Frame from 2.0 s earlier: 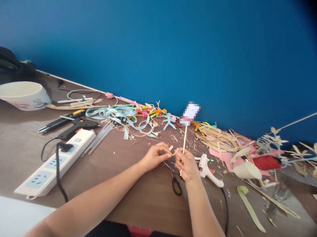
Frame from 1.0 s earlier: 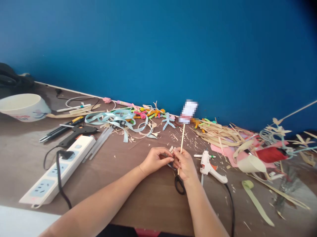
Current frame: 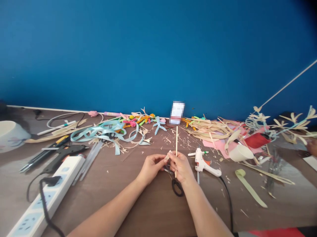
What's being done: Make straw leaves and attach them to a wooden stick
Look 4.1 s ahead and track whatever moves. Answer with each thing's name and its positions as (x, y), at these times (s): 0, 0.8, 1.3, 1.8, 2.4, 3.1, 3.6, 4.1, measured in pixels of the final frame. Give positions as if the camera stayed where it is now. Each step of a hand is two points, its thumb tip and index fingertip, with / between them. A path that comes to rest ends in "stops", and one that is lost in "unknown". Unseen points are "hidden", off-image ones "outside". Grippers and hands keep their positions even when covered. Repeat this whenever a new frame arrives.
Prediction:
thin wooden stick: (176, 151) (183, 139) (174, 133) (173, 135) (166, 138) (176, 159) (162, 163) (155, 166)
small cut straw leaves: (168, 156) (166, 145) (167, 141) (167, 140) (167, 141) stops
left hand: (168, 160)/(169, 157) (164, 147)/(163, 147) (167, 143)/(167, 143) (165, 143)/(165, 143) (163, 144)/(165, 144) (158, 165)/(160, 164) (166, 159)/(167, 163) (153, 153)/(154, 153)
right hand: (169, 152)/(170, 156) (176, 139)/(176, 137) (174, 139)/(173, 136) (174, 141)/(174, 137) (168, 142)/(165, 142) (178, 165)/(175, 158) (164, 172)/(164, 159) (164, 176)/(159, 171)

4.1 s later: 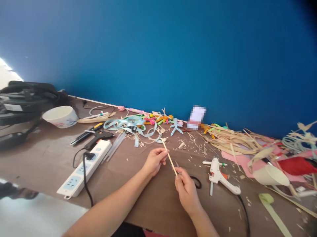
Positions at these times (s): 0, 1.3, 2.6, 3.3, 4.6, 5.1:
thin wooden stick: (171, 163) (243, 186) stops
broad dried straw husk: hidden (235, 144) (228, 142) (181, 151) (179, 148) (183, 149)
left hand: (168, 151)/(169, 152) (168, 152)/(166, 161) (170, 153)/(166, 161) (177, 164)/(174, 166) (174, 157)/(172, 160) (177, 161)/(173, 163)
right hand: (176, 176)/(172, 170) (231, 152)/(227, 152) (229, 139)/(230, 139) (181, 151)/(183, 151) (174, 161)/(175, 160) (174, 163)/(173, 158)

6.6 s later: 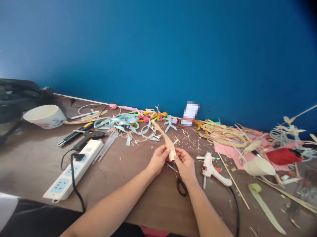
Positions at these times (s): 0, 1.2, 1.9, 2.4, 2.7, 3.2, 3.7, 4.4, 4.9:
broad dried straw husk: (168, 142) (177, 145) (174, 145) (175, 145) (188, 145) stops
light blue ribbon flower: (170, 124) (170, 124) (170, 124) (170, 124) (170, 124) (172, 121) (172, 121) (174, 131) (174, 131)
left hand: (172, 149)/(173, 150) (171, 152)/(170, 156) (169, 149)/(166, 158) (170, 149)/(168, 158) (172, 139)/(173, 137) (173, 131)/(175, 129) (168, 129)/(170, 125) (144, 113)/(143, 110) unknown
right hand: (174, 155)/(173, 149) (171, 157)/(170, 163) (172, 158)/(177, 168) (174, 157)/(177, 166) (185, 152)/(186, 162) stops

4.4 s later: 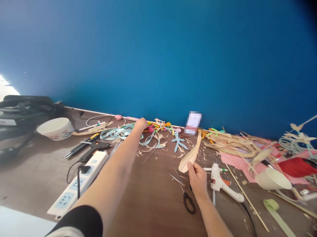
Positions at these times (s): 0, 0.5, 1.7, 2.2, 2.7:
pink craft flower: (150, 129) hidden (143, 110) (102, 127) (31, 158)

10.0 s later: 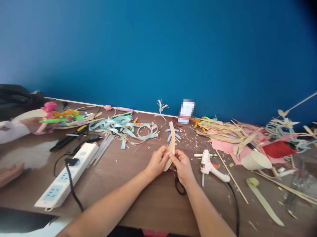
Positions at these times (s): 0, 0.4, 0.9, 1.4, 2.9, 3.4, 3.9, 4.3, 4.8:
broad dried straw husk: (171, 149) (172, 147) (170, 146) (165, 145) (190, 147) (178, 145) (175, 147) (178, 144) (175, 143)
narrow straw husk strip: hidden hidden hidden hidden (140, 125) (160, 147) stops
left hand: (170, 152)/(169, 155) (169, 149)/(168, 154) (166, 148)/(165, 153) (163, 146)/(163, 151) (142, 130)/(138, 126) (170, 152)/(170, 149) (170, 151)/(168, 155) (172, 156)/(174, 154) (173, 156)/(172, 155)
right hand: (170, 154)/(171, 158) (175, 151)/(176, 155) (173, 153)/(173, 154) (166, 157)/(169, 160) (190, 153)/(191, 154) (173, 154)/(175, 153) (171, 156)/(172, 157) (172, 154)/(173, 155) (172, 155)/(172, 153)

